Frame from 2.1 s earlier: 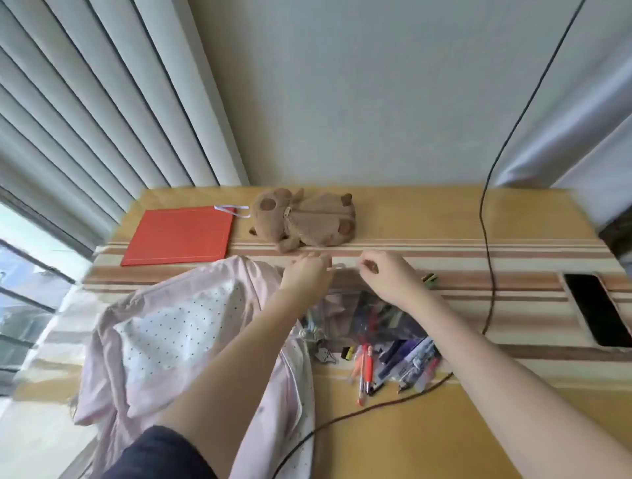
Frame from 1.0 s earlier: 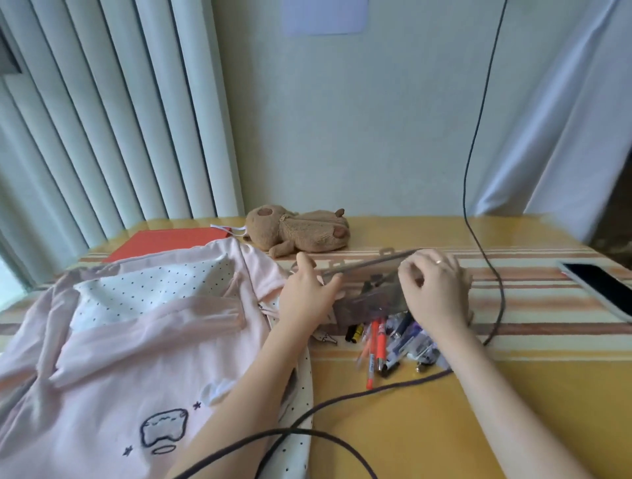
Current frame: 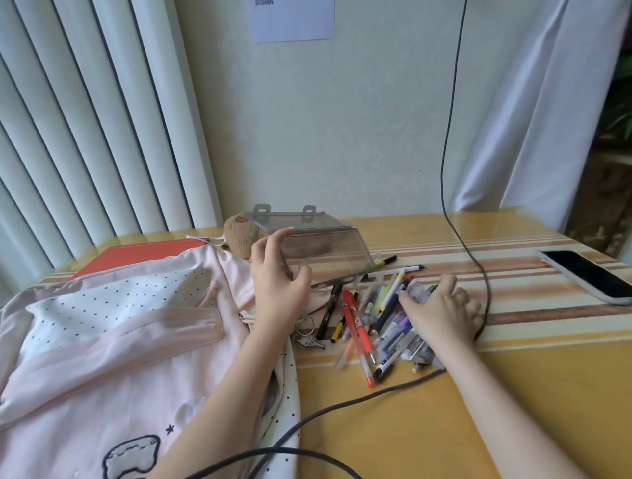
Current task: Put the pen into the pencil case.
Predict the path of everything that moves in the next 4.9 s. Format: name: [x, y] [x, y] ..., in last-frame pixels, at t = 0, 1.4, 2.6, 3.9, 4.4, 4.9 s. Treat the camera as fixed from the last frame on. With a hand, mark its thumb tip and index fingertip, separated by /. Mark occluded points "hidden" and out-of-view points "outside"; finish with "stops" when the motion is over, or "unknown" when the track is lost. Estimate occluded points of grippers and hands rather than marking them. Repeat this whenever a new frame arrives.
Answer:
translucent gray plastic pencil case: [321, 253] [333, 251] [341, 276] [339, 262] [340, 289] [320, 270]
bunch of pens with purple and red ones: [410, 321] [412, 240] [336, 278] [343, 266] hidden hidden
bunch of white and black pens: [397, 356] [397, 356] [441, 365] [427, 210] [327, 278] [318, 270]
left hand: [301, 267]/[297, 229] [298, 261]/[299, 224] [291, 267]/[297, 240] [286, 271]/[291, 239] [296, 272]/[307, 246] [275, 267]/[279, 236]
right hand: [403, 293]/[440, 287] [385, 235]/[394, 245] [408, 323]/[439, 295] [407, 192]/[409, 214] [310, 266]/[314, 256] [372, 278]/[412, 264]

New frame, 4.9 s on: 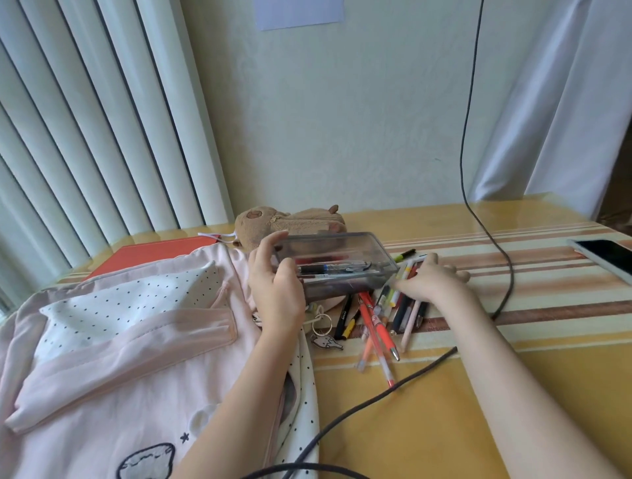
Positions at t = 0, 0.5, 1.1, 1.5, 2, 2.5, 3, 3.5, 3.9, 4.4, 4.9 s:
translucent gray plastic pencil case: [336, 267] [336, 268] [332, 266] [327, 264] [320, 254] [322, 255] [350, 280] [346, 277] [321, 256] stops
bunch of white and black pens: [334, 268] [334, 268] [332, 268] [328, 267] [319, 258] [321, 258] [343, 274] hidden hidden hidden hidden
bunch of white, green and black pens: [403, 301] [407, 285] [415, 261] [415, 254] [423, 249] [415, 243] [351, 227] [342, 268] [317, 254] stops
bunch of orange and white pens: [382, 331] [382, 331] [382, 331] [382, 331] [382, 331] [382, 331] [382, 331] [382, 331] [382, 331] [389, 324] [395, 321]
left hand: [289, 265]/[292, 232] [291, 265]/[291, 231] [290, 265]/[292, 230] [287, 264]/[287, 231] [275, 266]/[273, 231] [276, 265]/[275, 229] [301, 269]/[313, 237] [295, 258]/[300, 235] [271, 261]/[269, 236] stops
right hand: [390, 274]/[433, 258] [400, 289]/[424, 274] [393, 233]/[398, 248] [394, 230]/[403, 236] [399, 222]/[409, 215] [397, 215]/[410, 228] [326, 243]/[340, 229] [348, 249]/[339, 253] [344, 282]/[399, 266] [371, 299]/[385, 271] [372, 288]/[377, 289]

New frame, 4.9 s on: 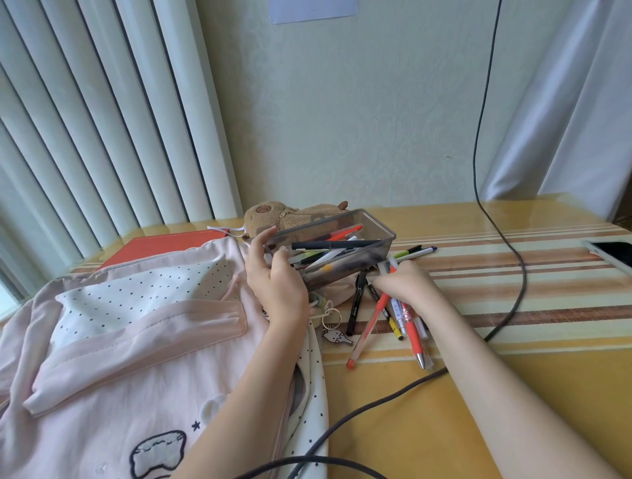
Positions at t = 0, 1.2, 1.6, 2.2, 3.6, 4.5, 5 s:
translucent gray plastic pencil case: [333, 251] [335, 255] [355, 275] [361, 277] [322, 251] [320, 247] [319, 245]
bunch of white, green and black pens: [334, 249] [335, 253] [350, 264] hidden hidden hidden hidden
bunch of orange and white pens: [407, 318] [407, 241] [369, 210] [342, 257] [320, 246] [314, 243] [308, 241]
bunch of black, green, red and blue-capped pens: hidden hidden hidden hidden [405, 286] [394, 265] [386, 260]
left hand: [280, 254]/[280, 229] [287, 255]/[288, 228] [306, 260]/[319, 232] [307, 254]/[320, 236] [268, 259]/[266, 235] stops
right hand: [381, 285]/[387, 286] [378, 229]/[395, 250] [338, 220]/[351, 217] [349, 248]/[327, 227] [417, 300]/[419, 303] [392, 275]/[390, 262] [400, 255]/[382, 249]

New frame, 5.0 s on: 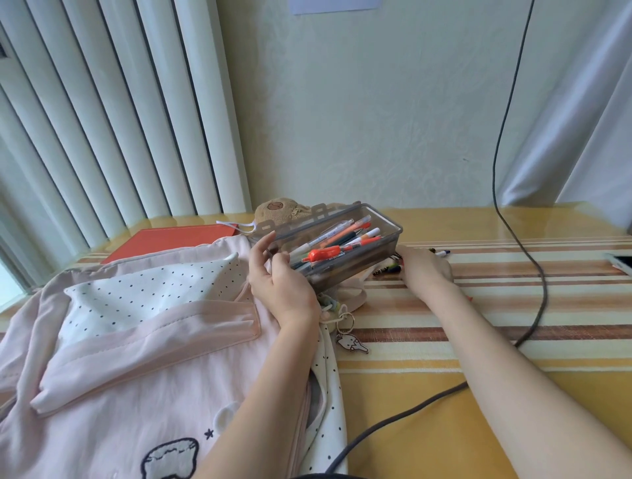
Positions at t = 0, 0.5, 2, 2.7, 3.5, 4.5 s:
translucent gray plastic pencil case: [336, 248] [336, 246] [331, 241] [338, 247] [334, 252] [393, 276]
bunch of orange and white pens: [334, 247] [333, 245] [328, 241] [334, 246] [334, 247] [384, 268]
bunch of black, green, red and blue-capped pens: [400, 265] [394, 266] [396, 283] [427, 258] [420, 270] [450, 182]
left hand: [280, 260]/[277, 235] [278, 258]/[275, 234] [275, 258]/[270, 233] [281, 261]/[278, 233] [282, 260]/[280, 233] [327, 260]/[336, 243]
right hand: [416, 260]/[396, 253] [409, 263]/[391, 249] [372, 260]/[379, 268] [418, 240]/[416, 261] [394, 230]/[403, 241] [419, 161]/[432, 178]

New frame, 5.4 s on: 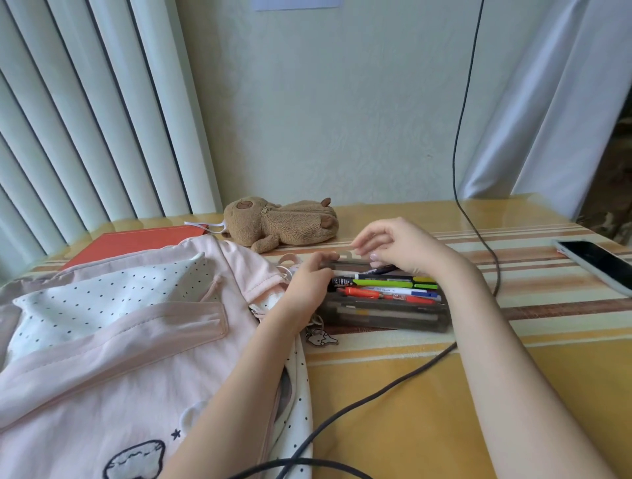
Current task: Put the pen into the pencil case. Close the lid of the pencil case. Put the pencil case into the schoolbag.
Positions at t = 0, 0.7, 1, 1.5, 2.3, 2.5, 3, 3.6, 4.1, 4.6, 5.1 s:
translucent gray plastic pencil case: [383, 297] [391, 306] [391, 301] [396, 304] [393, 304] [398, 302] [403, 304] [396, 298] [415, 295] [415, 296] [424, 293]
pink and white polka-dot schoolbag: [133, 365] [133, 365] [133, 365] [133, 365] [133, 365] [133, 365] [133, 365] [133, 365] [133, 365] [133, 365] [131, 409]
bunch of orange and white pens: [370, 293] [375, 301] [380, 301] [386, 305] hidden hidden hidden hidden hidden hidden hidden
bunch of black, green, red and blue-capped pens: [385, 281] [383, 290] [398, 292] [405, 296] [402, 294] [401, 291] [403, 291] [398, 286] [407, 290] [411, 289] hidden
left hand: [329, 271]/[340, 255] [359, 273]/[338, 250] [313, 244]/[318, 253] [358, 266]/[354, 260] [375, 305]/[376, 273] [381, 332]/[373, 267] [381, 328]/[387, 271] [363, 338]/[370, 267] [374, 342]/[367, 267] [391, 325]/[371, 268] [257, 371]/[248, 332]
right hand: [374, 257]/[352, 251] [387, 274]/[376, 256] [462, 247]/[464, 243] [439, 263]/[439, 246] [434, 271]/[438, 258] [441, 273]/[439, 261] [421, 283]/[423, 270] [423, 309]/[420, 272] [424, 282]/[416, 257] [427, 285]/[429, 258] [300, 334]/[290, 310]

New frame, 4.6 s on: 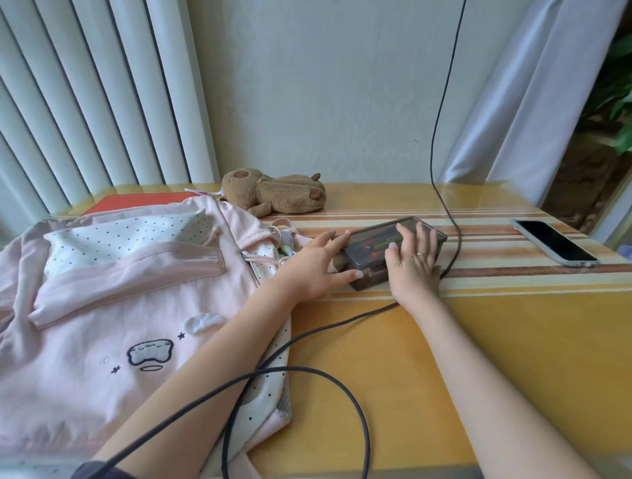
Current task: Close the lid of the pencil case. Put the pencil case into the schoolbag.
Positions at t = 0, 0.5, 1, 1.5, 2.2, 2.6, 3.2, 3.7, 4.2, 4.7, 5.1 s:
translucent gray plastic pencil case: [383, 253] [390, 251] [390, 251] [390, 251] [390, 251] [383, 256] [346, 263] stops
pink and white polka-dot schoolbag: [148, 301] [147, 326] [169, 341] [182, 329] [197, 327] [197, 326] [201, 323] [208, 334] [211, 329] [213, 333] [216, 331]
left hand: [360, 273]/[348, 229] [248, 296]/[242, 270] [168, 248]/[168, 260] [150, 249]/[170, 217] [99, 268]/[91, 264] [110, 258]/[92, 268] [104, 213]/[73, 241] [76, 326]/[89, 256] [1, 386]/[32, 370] [4, 309]/[16, 313] outside
right hand: [394, 244]/[399, 224] [284, 272]/[277, 256] [260, 280]/[236, 277] [175, 252]/[165, 198] [392, 224]/[357, 225] [388, 281]/[381, 210] [313, 276]/[335, 228] [103, 322]/[39, 280] [66, 353]/outside [61, 383]/[98, 361] [118, 321]/[104, 279]

